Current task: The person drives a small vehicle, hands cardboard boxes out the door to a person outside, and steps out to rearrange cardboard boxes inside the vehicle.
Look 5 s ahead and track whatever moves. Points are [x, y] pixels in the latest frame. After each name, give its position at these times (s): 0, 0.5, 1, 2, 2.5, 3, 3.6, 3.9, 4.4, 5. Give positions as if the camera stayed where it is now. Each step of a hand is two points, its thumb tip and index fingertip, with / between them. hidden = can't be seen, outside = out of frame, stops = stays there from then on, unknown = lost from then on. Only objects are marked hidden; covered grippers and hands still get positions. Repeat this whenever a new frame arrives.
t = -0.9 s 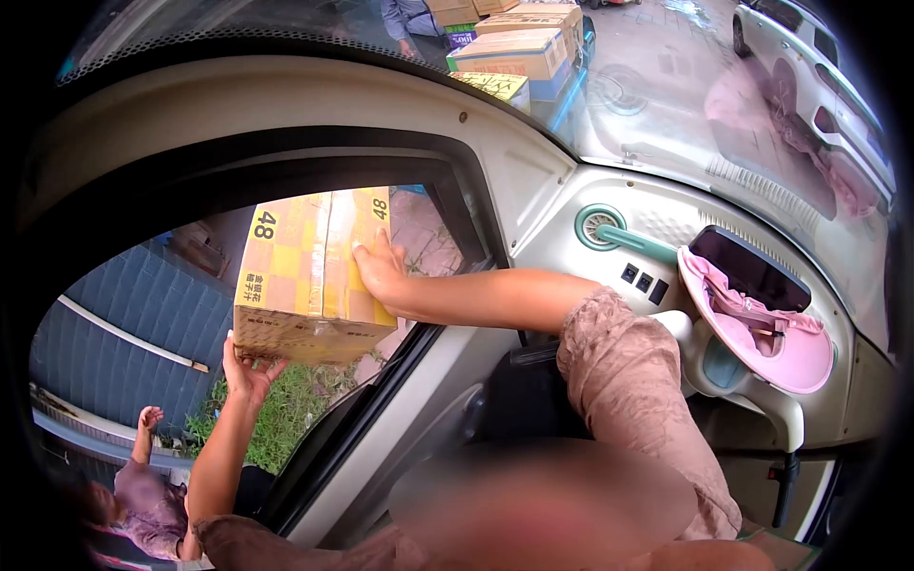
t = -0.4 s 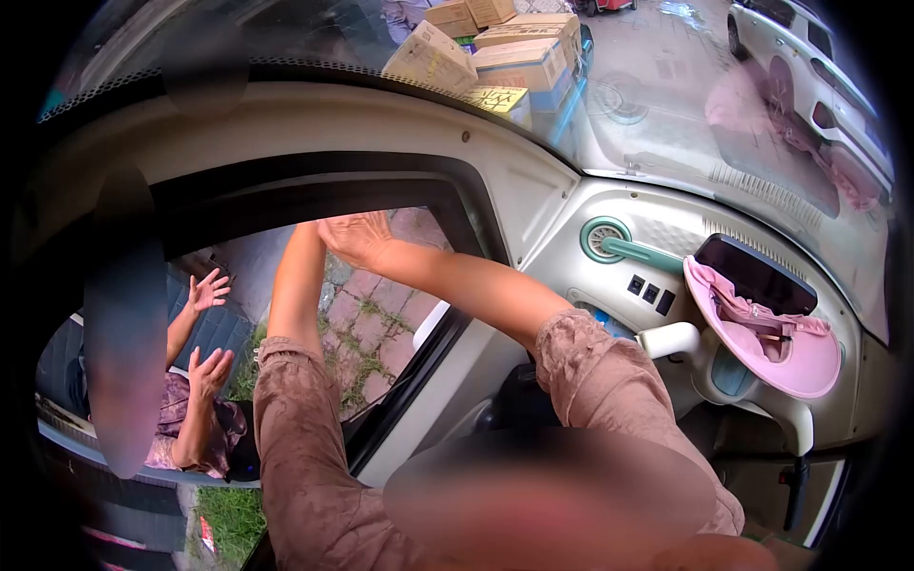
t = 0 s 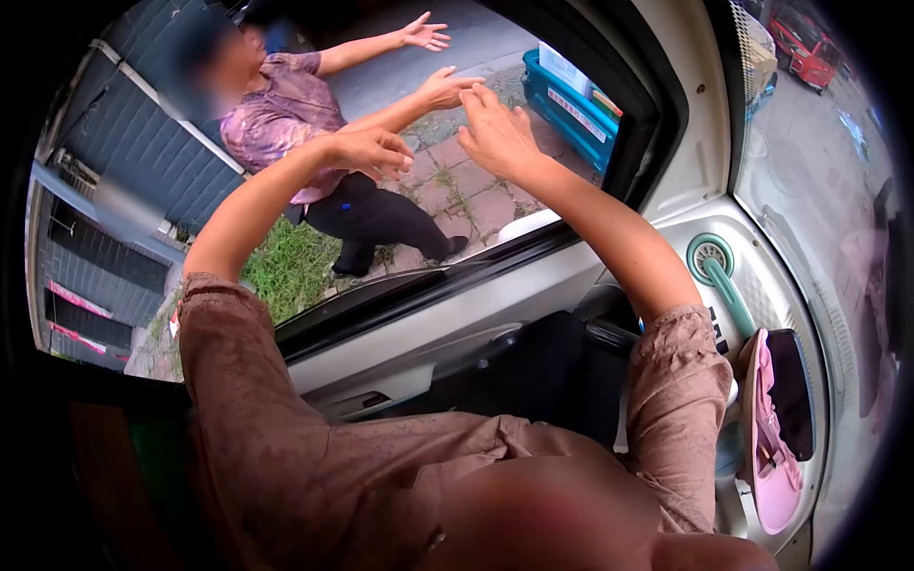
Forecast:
yellow checkered cardboard box: [597, 19] [522, 53] stops
green and white vehicle door: [457, 314] [457, 314] [457, 314] [457, 314] [457, 314] [457, 314] [334, 351] [347, 327] [361, 275] [411, 224]
left hand: [411, 161]/[410, 162] [262, 349]/[267, 352] [234, 362]/[235, 360] [227, 349]/[218, 363] [210, 355]/[204, 360] [186, 327]/[177, 333] [183, 322]/[189, 336] [209, 342]/[204, 329] [279, 417]/[259, 397] [362, 399]/[349, 391]
right hand: [465, 130]/[467, 95] [343, 300]/[373, 295] [355, 296]/[374, 292] [356, 293]/[369, 288] [358, 294]/[368, 288] [356, 293]/[367, 288] [354, 281]/[365, 276] [351, 244]/[362, 236] [354, 195]/[363, 183] [374, 149]/[383, 142]

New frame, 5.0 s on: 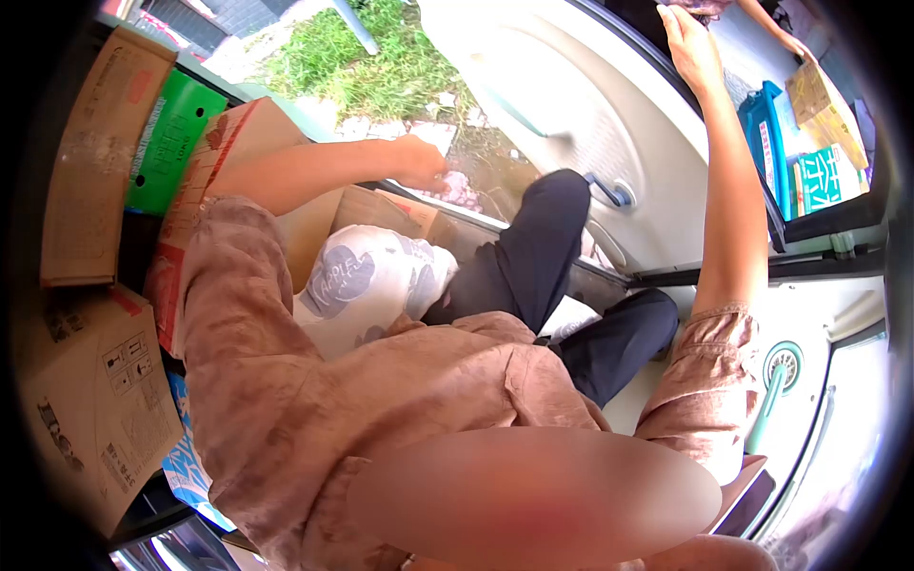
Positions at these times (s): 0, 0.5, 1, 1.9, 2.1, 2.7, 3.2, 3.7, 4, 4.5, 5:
green and white vehicle door: [617, 93] [652, 113] [674, 115] [679, 72] [683, 60] outside outside outside outside stops
left hand: [444, 191]/[434, 175] [484, 151]/[484, 144] [556, 63]/[557, 60] [324, 163]/[325, 163] [322, 170]/[322, 169] [318, 152]/[320, 152] [317, 149]/[318, 150] [368, 35]/[371, 41] [406, 8]/[411, 12] outside unknown
right hand: [660, 12]/[664, 16] [678, 3]/[682, 14] [698, 6]/[708, 24] [744, 34]/[759, 50] [748, 36]/[762, 58] outside outside outside outside outside unknown

